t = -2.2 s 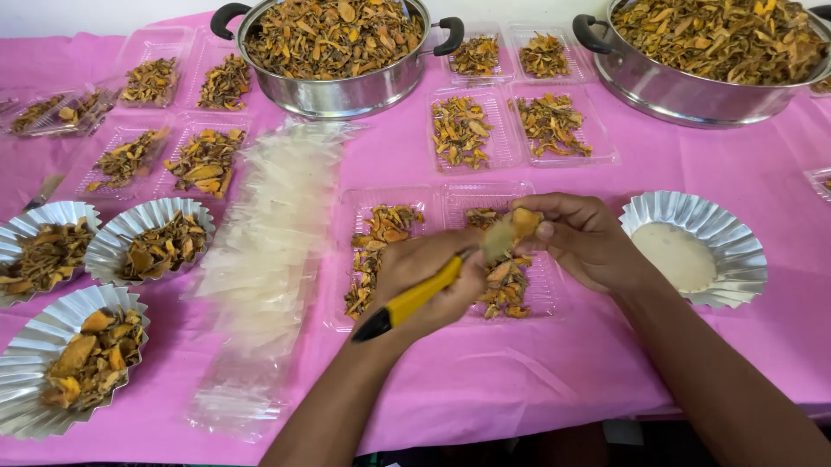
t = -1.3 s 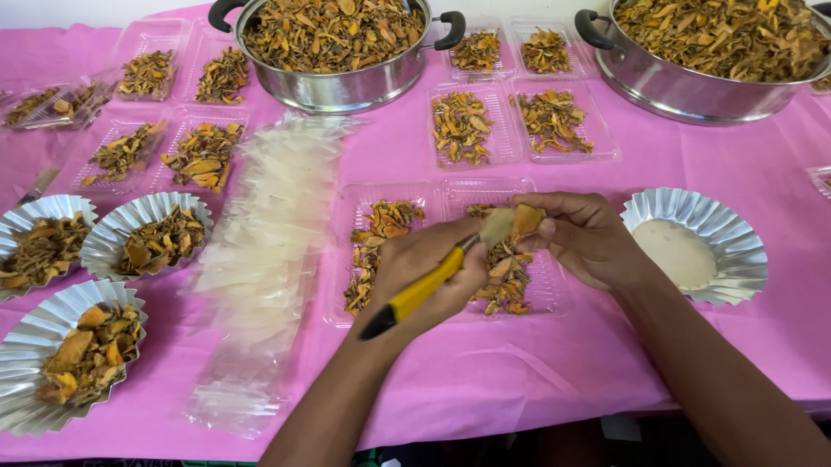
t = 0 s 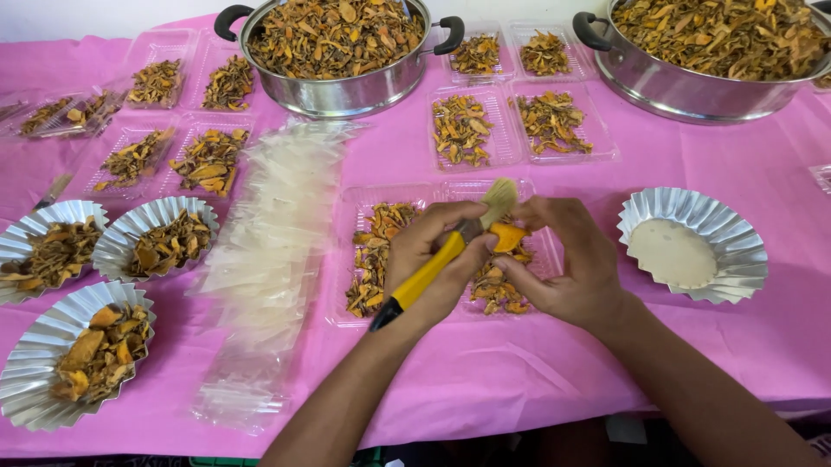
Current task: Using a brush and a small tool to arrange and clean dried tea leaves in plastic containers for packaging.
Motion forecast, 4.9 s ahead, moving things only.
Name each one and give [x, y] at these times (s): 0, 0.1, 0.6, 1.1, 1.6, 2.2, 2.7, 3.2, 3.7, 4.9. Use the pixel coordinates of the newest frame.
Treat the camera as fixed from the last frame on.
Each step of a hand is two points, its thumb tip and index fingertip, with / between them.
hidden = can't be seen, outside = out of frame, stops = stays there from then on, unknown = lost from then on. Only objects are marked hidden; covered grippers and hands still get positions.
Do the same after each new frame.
yellow-handled brush: [445, 256] [443, 248] [441, 255] [423, 256] [417, 252] [438, 260] [446, 252] [433, 255] [458, 262] [429, 249]
broad dried orange slice: [506, 236] [509, 232] [531, 218] [521, 229] [514, 226] [512, 219] [521, 230] [519, 232] hidden [513, 231]
left hand: [491, 235]/[483, 207] [487, 240]/[477, 207] [487, 234]/[472, 202] [478, 249]/[483, 237] [467, 240]/[464, 220] [480, 250]/[482, 234] [488, 245]/[487, 218] [475, 243]/[480, 222] [502, 257]/[500, 235] [486, 230]/[481, 215]
right hand: [498, 258]/[522, 201] [502, 255]/[527, 196] [520, 242]/[528, 196] [516, 253]/[506, 210] [525, 238]/[514, 196] [527, 234]/[521, 191] [543, 230]/[523, 191] [533, 240]/[520, 200] [526, 240]/[524, 193] [533, 238]/[521, 203]

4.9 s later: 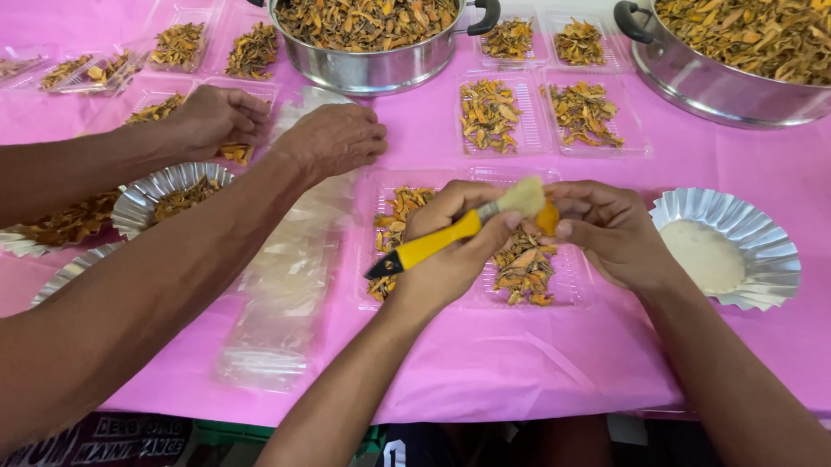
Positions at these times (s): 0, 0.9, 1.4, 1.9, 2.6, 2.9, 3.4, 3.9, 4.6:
yellow-handled brush: [458, 230] [467, 244] [451, 226] [451, 236] [451, 247] [451, 240] [458, 241] [442, 247] [481, 247]
broad dried orange slice: [548, 217] [552, 212] [545, 225] [544, 224] [625, 244] [660, 253] [718, 267] stops
long narrow dried slice: hidden hidden hidden hidden hidden hidden hidden [535, 217] [551, 188]
left hand: [519, 214]/[515, 198] [511, 243]/[515, 231] [506, 224]/[512, 202] [500, 226]/[507, 209] [503, 232]/[505, 215] [502, 218]/[498, 196] [513, 221]/[507, 195] [503, 221]/[501, 202] [530, 232]/[530, 194]
right hand: [559, 227]/[549, 192] [563, 226]/[551, 187] [555, 242]/[541, 201] [549, 243]/[537, 200] [688, 233]/[698, 209] [672, 240]/[675, 210] [521, 271]/[507, 267] [536, 230]/[522, 210] [558, 207]/[553, 193]

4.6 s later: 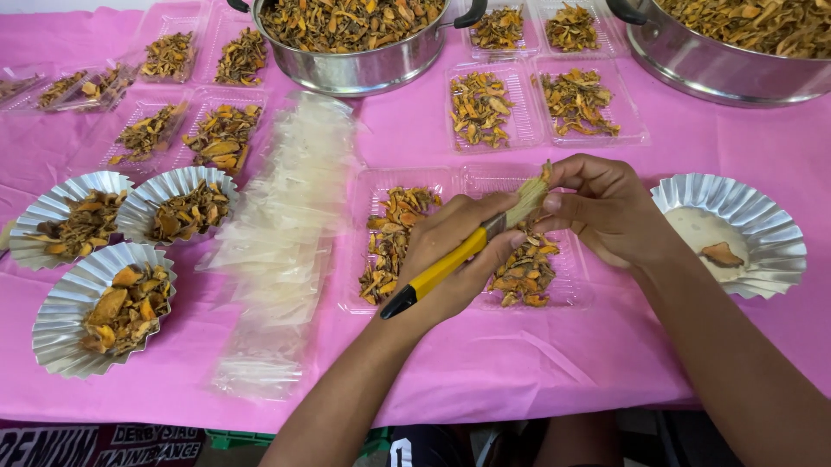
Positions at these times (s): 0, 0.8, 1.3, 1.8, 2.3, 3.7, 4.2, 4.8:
yellow-handled brush: [467, 248] [461, 257] [449, 249] [457, 252] [435, 249] [461, 252] [462, 248] [439, 240]
long narrow dried slice: [543, 182] [532, 198] [526, 210] [524, 208] [521, 206] [534, 220] [538, 210] [520, 235]
left hand: [516, 230]/[515, 192] [504, 250]/[505, 242] [503, 221]/[502, 201] [505, 232]/[502, 222] [487, 238]/[490, 233] [505, 268]/[504, 267] [505, 262]/[506, 265] [501, 227]/[505, 209]
right hand: [550, 201]/[544, 186] [540, 212]/[528, 190] [534, 214]/[522, 192] [528, 223]/[521, 201] [534, 216]/[525, 197] [552, 226]/[547, 207] [549, 219]/[550, 203] [535, 241]/[525, 213]

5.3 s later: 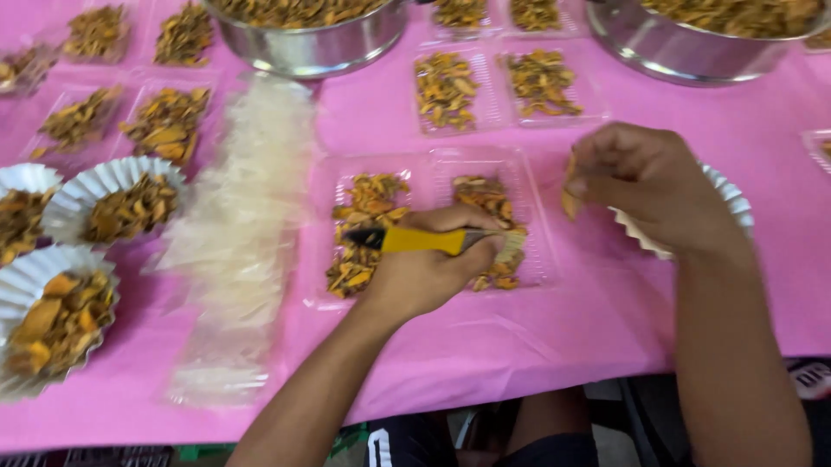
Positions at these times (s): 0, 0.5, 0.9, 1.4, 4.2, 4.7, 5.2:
yellow-handled brush: [439, 241] [407, 221] [413, 200] [419, 221] hidden hidden [324, 442]
long narrow dried slice: [570, 185] [651, 207] [709, 223] stops
small dried orange slice: hidden hidden hidden [518, 240] [514, 197] [515, 189] [522, 180]
left hand: [496, 241]/[500, 231] [448, 189]/[478, 177] [456, 173]/[489, 149] [455, 177]/[478, 159] unknown
right hand: [569, 188]/[572, 174] [570, 176]/[573, 201] [497, 267]/[493, 260] [504, 263]/[500, 255] [517, 200]/[501, 188] [517, 194]/[500, 176] [531, 184]/[512, 173]

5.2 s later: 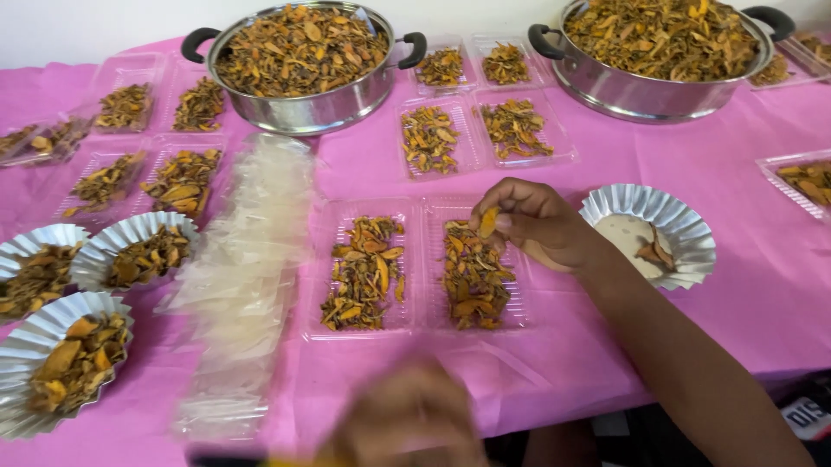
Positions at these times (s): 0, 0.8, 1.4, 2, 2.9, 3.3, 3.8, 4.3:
yellow-handled brush: [305, 462] [406, 252] [395, 261] [400, 275] [416, 268] [412, 274] [399, 252] [399, 258]
left hand: [369, 440]/[445, 405] [448, 240]/[453, 229] [440, 244]/[440, 238] [443, 253]/[444, 256] [451, 252]/[450, 253] [448, 250]/[448, 253] [437, 244]/[431, 228] [427, 252]/[430, 241]

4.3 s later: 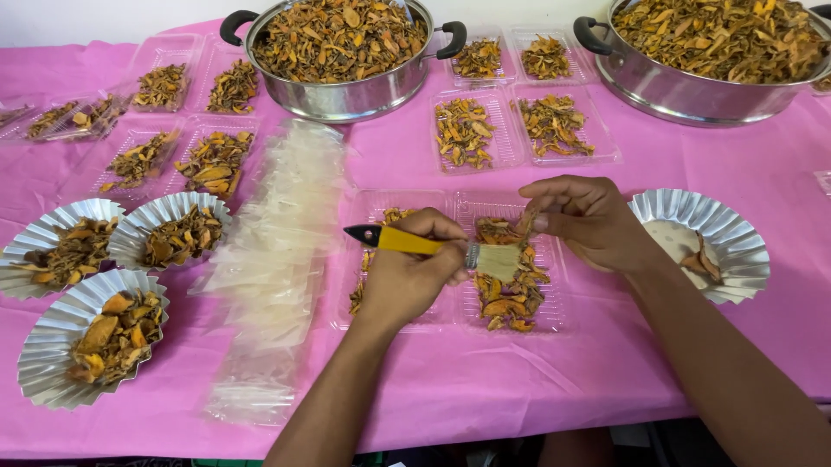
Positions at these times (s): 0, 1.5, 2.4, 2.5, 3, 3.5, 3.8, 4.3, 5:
yellow-handled brush: [434, 248] [434, 254] [450, 250] [443, 263] [429, 241] [458, 268] [442, 261] [436, 256] [433, 265]
small dried orange slice: [526, 222] [525, 228] [534, 232] [531, 233] [537, 223] [560, 226] [660, 243] [642, 253] hidden
left hand: [462, 244]/[467, 233] [465, 248]/[469, 240] [475, 250]/[480, 239] [471, 255]/[477, 249] [461, 238]/[467, 224] [486, 261]/[490, 252] [469, 250]/[473, 240] [464, 237]/[464, 229] [457, 241]/[461, 244]
right hand: [534, 225]/[522, 195] [537, 225]/[538, 200] [538, 233]/[542, 213] [539, 231]/[543, 213] [542, 231]/[548, 211] [580, 219]/[577, 207] [676, 227]/[670, 229] [514, 225]/[520, 227] [522, 212]/[508, 197]

